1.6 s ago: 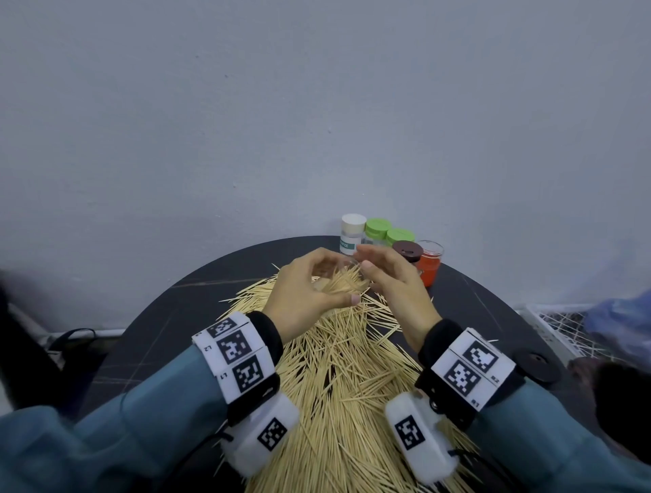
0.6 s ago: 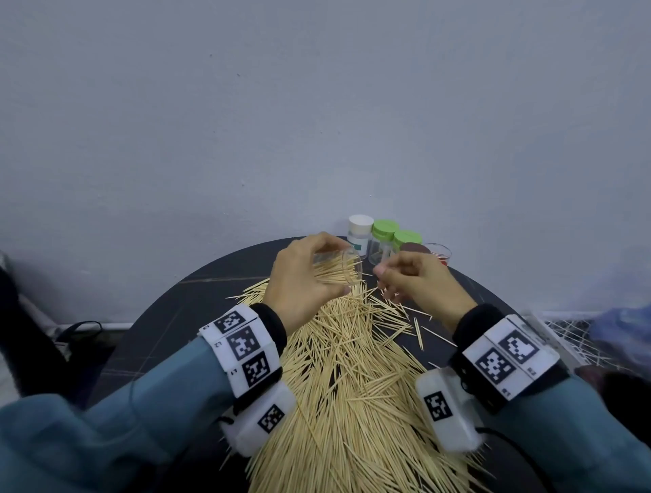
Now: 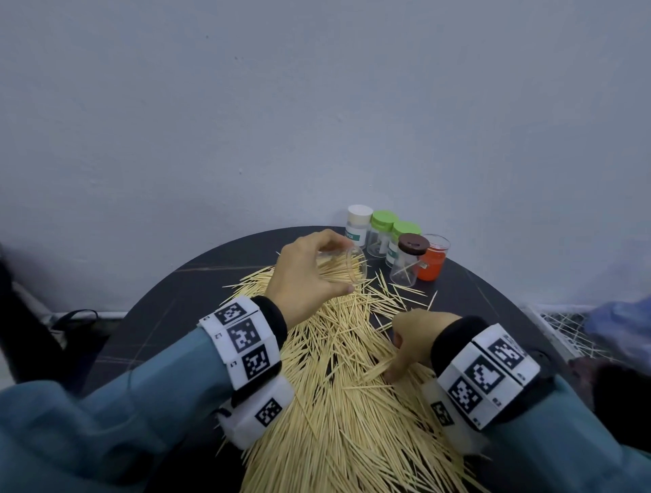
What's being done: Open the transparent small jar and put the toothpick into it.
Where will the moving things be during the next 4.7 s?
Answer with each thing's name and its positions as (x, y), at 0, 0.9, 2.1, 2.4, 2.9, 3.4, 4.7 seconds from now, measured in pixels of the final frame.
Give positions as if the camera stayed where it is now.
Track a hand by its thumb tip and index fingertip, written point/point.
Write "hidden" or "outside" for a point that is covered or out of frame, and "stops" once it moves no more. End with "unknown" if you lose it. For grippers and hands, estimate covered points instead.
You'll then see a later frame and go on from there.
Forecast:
small transparent jar: (342, 265) (343, 266) (363, 296) (367, 299) (369, 296) (356, 282) (350, 267)
bunch of toothpicks: hidden (405, 324) (424, 236) (432, 233) (407, 253) (372, 261) (357, 262)
left hand: (359, 290)/(355, 247) (360, 291)/(354, 247) (381, 305)/(373, 277) (383, 314)/(379, 281) (389, 307)/(382, 272) (381, 280)/(371, 255) (375, 277)/(365, 242)
right hand: (382, 375)/(393, 343) (393, 330)/(396, 330) (422, 211)/(423, 208) (432, 212)/(435, 207) (410, 225)/(406, 224) (369, 237)/(347, 238) (394, 229)/(369, 225)

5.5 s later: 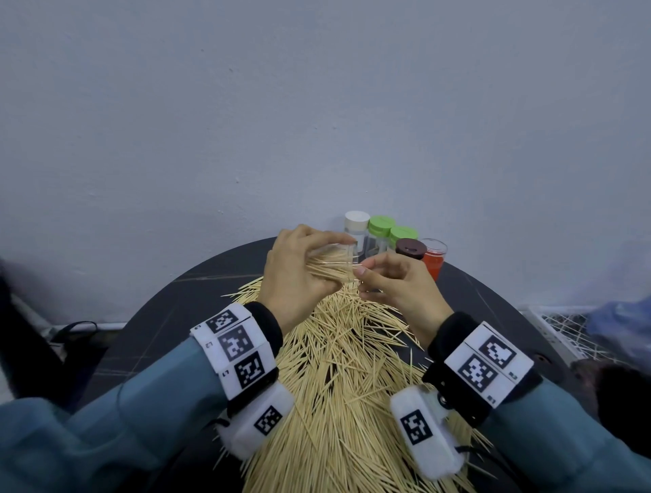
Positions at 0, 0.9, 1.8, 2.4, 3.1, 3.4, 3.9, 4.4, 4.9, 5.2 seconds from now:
small transparent jar: (330, 263) (332, 267) (335, 271) (326, 262) (330, 263) (330, 263) (335, 270) (339, 268) (352, 278) (346, 274)
bunch of toothpicks: hidden hidden hidden hidden hidden (383, 313) (385, 314) (398, 237) (384, 240) (357, 259)
left hand: (348, 282)/(358, 235) (349, 293)/(358, 241) (350, 295)/(355, 244) (342, 287)/(338, 237) (344, 289)/(341, 240) (344, 289)/(341, 240) (351, 288)/(346, 245) (356, 272)/(345, 250) (372, 288)/(363, 257) (367, 283)/(355, 249)
right hand: (353, 270)/(357, 269) (357, 267)/(356, 261) (366, 264)/(367, 258) (367, 326)/(371, 286) (366, 311)/(375, 301) (367, 305)/(371, 316) (368, 303)/(364, 308) (389, 222)/(387, 222) (387, 223)/(371, 222) (358, 234)/(335, 230)

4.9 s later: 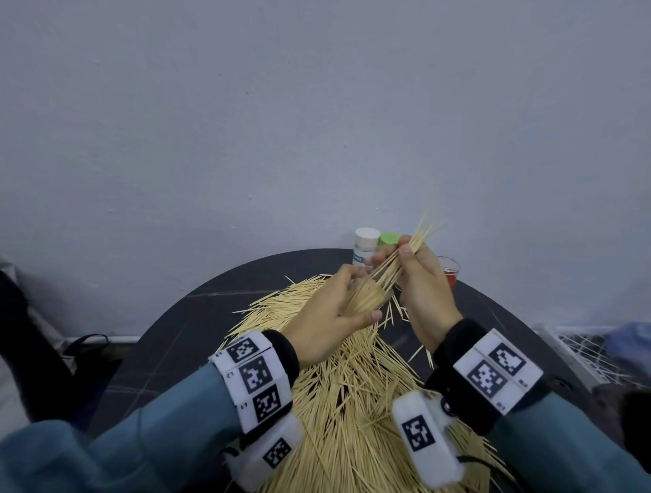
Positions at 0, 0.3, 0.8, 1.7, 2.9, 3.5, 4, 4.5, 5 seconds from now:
small transparent jar: (364, 298) (358, 293) (358, 297) (355, 289) (343, 285) (351, 288) (353, 292) (355, 295) (356, 297)
bunch of toothpicks: (397, 259) (369, 279) (363, 286) (358, 282) hidden hidden hidden hidden hidden
left hand: (385, 308)/(376, 276) (380, 303)/(367, 268) (380, 304)/(371, 275) (375, 296)/(365, 271) (354, 310)/(357, 264) (361, 314)/(360, 268) (361, 318)/(361, 273) stops
right hand: (400, 242)/(384, 241) (370, 254)/(347, 249) (378, 257)/(352, 251) (387, 255)/(360, 250) (360, 285)/(364, 273) (442, 336)/(433, 307) (405, 347)/(400, 342) (381, 380)/(399, 349) (374, 370)/(381, 356)

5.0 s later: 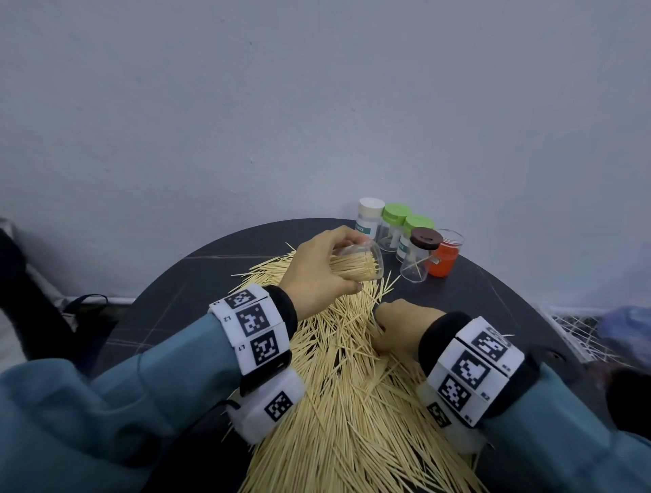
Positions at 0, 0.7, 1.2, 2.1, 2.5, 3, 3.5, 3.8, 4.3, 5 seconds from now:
small transparent jar: (358, 262) (357, 263) (340, 245) (376, 279) (367, 273) (362, 265) (353, 254) (360, 256) (374, 268) (372, 265)
bunch of toothpicks: hidden (397, 335) (402, 283) (398, 245) (377, 263) (367, 260) hidden hidden hidden hidden
left hand: (364, 288)/(368, 243) (362, 289)/(367, 243) (358, 260)/(339, 229) (388, 299)/(384, 253) (385, 287)/(377, 253) (381, 277)/(369, 244) (367, 269)/(355, 239) (374, 271)/(360, 238) (390, 286)/(379, 252) (385, 284)/(375, 251)
right hand: (371, 335)/(379, 323) (382, 327)/(380, 335) (382, 269)/(380, 275) (402, 225)/(390, 221) (399, 216)/(378, 223) (396, 222)/(375, 205) (375, 235)/(359, 218) (393, 270)/(383, 253) (474, 417)/(450, 345) (405, 380)/(399, 348)

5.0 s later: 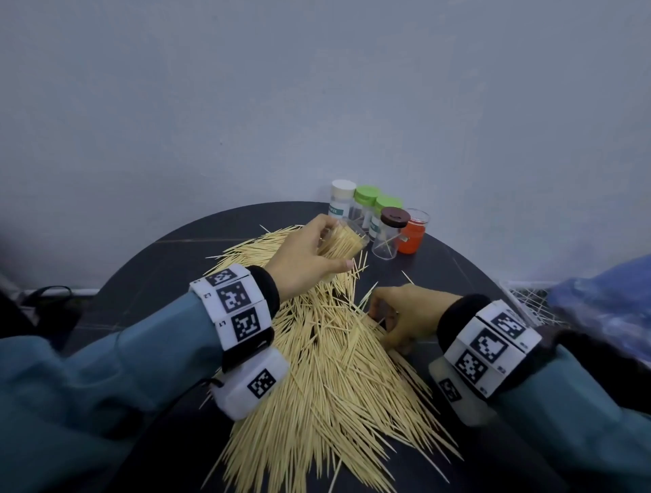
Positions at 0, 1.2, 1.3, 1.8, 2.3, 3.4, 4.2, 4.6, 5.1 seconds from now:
small transparent jar: (344, 241) (344, 247) (343, 246) (338, 245) (329, 239) (343, 260) stops
bunch of toothpicks: hidden hidden (369, 327) (374, 308) (362, 291) (378, 221) (355, 246) (350, 247) (346, 251)
left hand: (356, 258)/(346, 228) (356, 263)/(348, 231) (356, 263)/(347, 229) (351, 263)/(341, 228) (342, 255)/(332, 223) (363, 282)/(354, 237) (361, 271)/(351, 232) (359, 269)/(348, 229) (357, 276)/(350, 237)
right hand: (376, 346)/(370, 319) (354, 338)/(368, 328) (357, 329)/(367, 328) (358, 302)/(359, 309) (341, 274)/(351, 278) (377, 203)/(376, 200) (383, 201)/(365, 213) (362, 216)/(356, 212) (355, 216)/(336, 206)

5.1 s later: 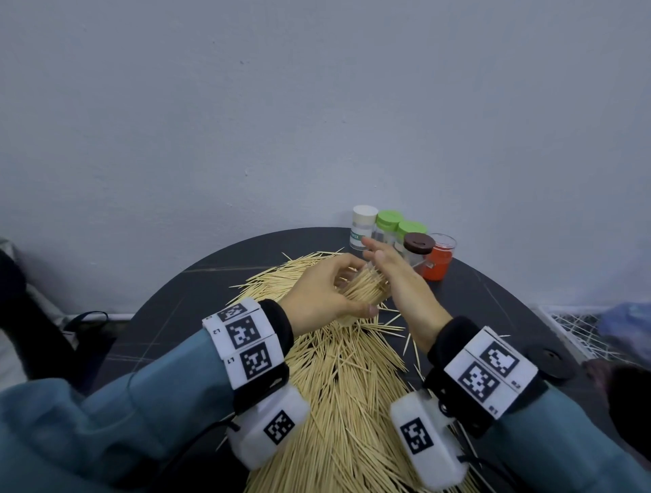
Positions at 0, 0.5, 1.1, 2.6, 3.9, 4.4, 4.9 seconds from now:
small transparent jar: (364, 286) (350, 271) (342, 263) (346, 275) (351, 284) (367, 292) (364, 288)
bunch of toothpicks: hidden hidden hidden (385, 325) (409, 248) (385, 257) (377, 266)
left hand: (380, 308)/(372, 267) (371, 286)/(357, 253) (356, 283)/(340, 247) (348, 305)/(350, 260) (359, 311)/(358, 267) (387, 310)/(377, 276) (384, 298)/(374, 271)
right hand: (377, 246)/(357, 236) (370, 245)/(364, 226) (369, 283)/(375, 277) (377, 330)/(370, 324) (410, 216)/(414, 207) (390, 223)/(385, 226) (392, 216)/(372, 233)

